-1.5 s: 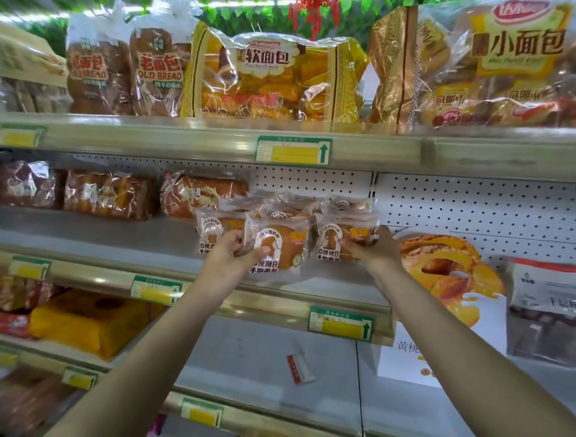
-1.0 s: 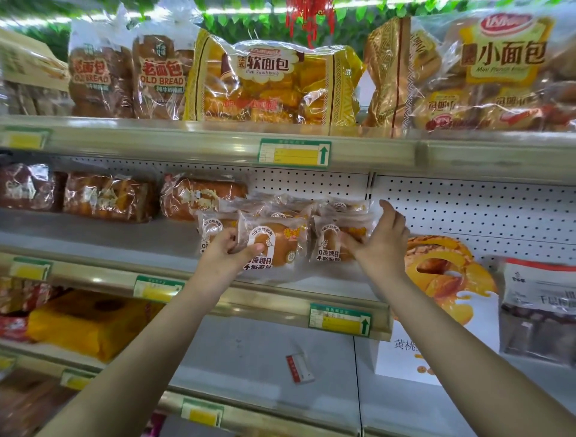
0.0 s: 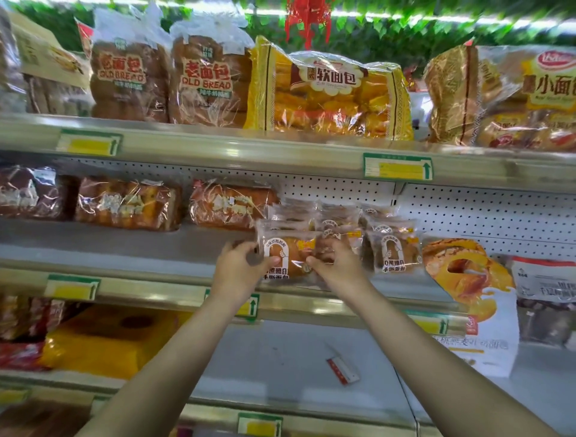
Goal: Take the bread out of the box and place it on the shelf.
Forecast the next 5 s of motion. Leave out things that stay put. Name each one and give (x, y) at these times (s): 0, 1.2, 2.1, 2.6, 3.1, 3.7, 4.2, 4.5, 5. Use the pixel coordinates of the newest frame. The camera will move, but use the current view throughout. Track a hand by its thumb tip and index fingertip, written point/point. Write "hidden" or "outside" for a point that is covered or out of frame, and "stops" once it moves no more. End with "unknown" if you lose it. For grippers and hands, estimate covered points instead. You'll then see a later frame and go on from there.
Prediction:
left hand: (279, 255)/(259, 245) (270, 239)/(256, 210) (395, 257)/(388, 220) (381, 250)/(381, 219) (389, 253)/(382, 215) (431, 367)/(416, 327) outside outside outside
right hand: (306, 258)/(313, 248) (310, 248)/(323, 233) (409, 261)/(418, 232) (396, 257)/(410, 227) (411, 257)/(429, 221) (463, 359)/(464, 327) outside outside outside

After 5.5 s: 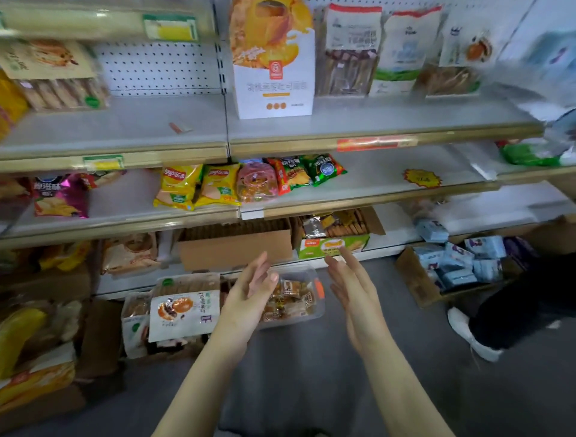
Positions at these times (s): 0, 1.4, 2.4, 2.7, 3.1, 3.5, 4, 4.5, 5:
small wrapped bread packet: hidden (260, 281) (260, 281) (262, 283) (261, 283) (259, 284) (259, 291) (254, 270) (228, 173)
small wrapped bread packet: hidden (287, 283) (287, 283) (288, 285) (287, 287) (281, 288) (281, 295) (291, 270) (262, 176)
left hand: (277, 273)/(269, 247) (261, 263)/(261, 264) (262, 290)/(261, 300) (257, 294)/(261, 301) (259, 292)/(262, 298) (258, 293)/(254, 298) (259, 293)/(253, 305) (253, 285)/(247, 291) (220, 197)/(223, 203)
right hand: (336, 261)/(337, 244) (299, 260)/(299, 268) (286, 282)/(289, 283) (286, 287)/(291, 286) (282, 286)/(292, 286) (285, 290)/(290, 289) (278, 291)/(288, 290) (296, 269)/(297, 271) (269, 173)/(264, 178)

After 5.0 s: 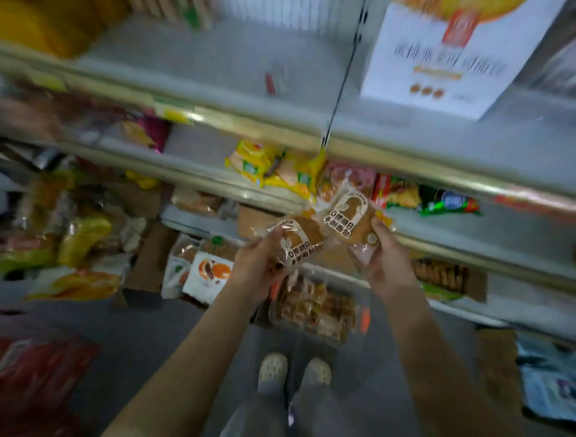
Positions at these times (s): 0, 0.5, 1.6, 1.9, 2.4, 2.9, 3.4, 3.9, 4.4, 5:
small wrapped bread packet: (297, 238) (300, 121) outside outside outside outside outside outside outside outside
small wrapped bread packet: (354, 219) (379, 82) outside outside outside outside outside outside outside outside
left hand: (283, 232)/(283, 239) (267, 89)/(296, 96) outside outside outside outside outside outside outside outside
right hand: (365, 221)/(356, 219) (429, 66)/(401, 70) outside outside outside outside outside outside outside outside

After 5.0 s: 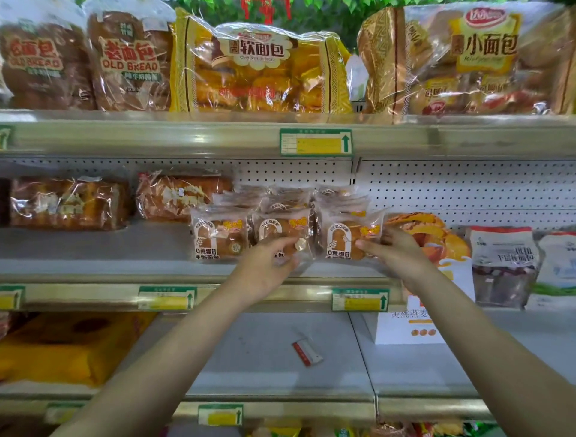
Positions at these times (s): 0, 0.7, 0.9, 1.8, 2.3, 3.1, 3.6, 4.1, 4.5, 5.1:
left hand: (299, 256)/(301, 233) (295, 263)/(296, 244) (295, 263)/(297, 245) (272, 322)/(262, 277) outside outside outside outside outside outside
right hand: (357, 244)/(361, 234) (350, 242)/(362, 222) (350, 240)/(364, 219) (352, 305)/(361, 276) outside outside outside outside outside outside

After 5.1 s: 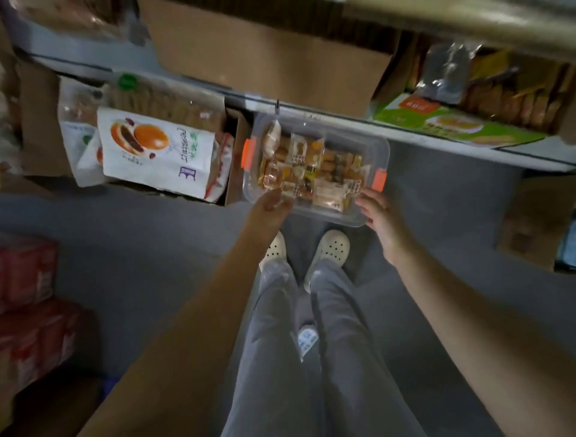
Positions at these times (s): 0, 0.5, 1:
left hand: (297, 203)/(294, 203) (294, 179)/(288, 177) (291, 182)/(286, 177)
right hand: (352, 196)/(352, 188) (322, 197)/(326, 182) (331, 207)/(328, 189)

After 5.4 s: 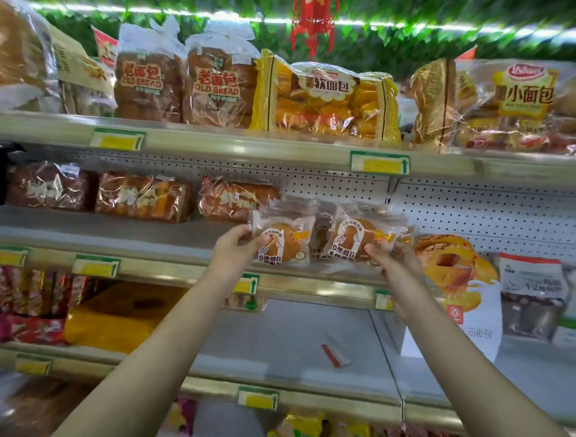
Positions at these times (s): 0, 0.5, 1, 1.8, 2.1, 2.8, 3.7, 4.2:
small wrapped bread packet: (283, 240) (277, 240) (278, 241) (273, 241) (273, 241) (276, 240) (277, 239) (291, 252)
small wrapped bread packet: (363, 239) (350, 244) (334, 247) (334, 248) (323, 247) (333, 245) (328, 246) (347, 255)
left hand: (267, 236)/(265, 237) (263, 233)/(255, 227) (273, 243)/(265, 208) (265, 253)/(272, 223) (268, 252)/(276, 221) (267, 253)/(274, 222) (280, 256)/(276, 218) (384, 291)/(377, 254)
right hand: (367, 244)/(382, 241) (355, 249)/(371, 242) (339, 255)/(353, 253) (338, 256)/(360, 245) (328, 258)/(347, 238) (344, 252)/(359, 236) (333, 247)/(366, 229) (453, 292)/(443, 277)

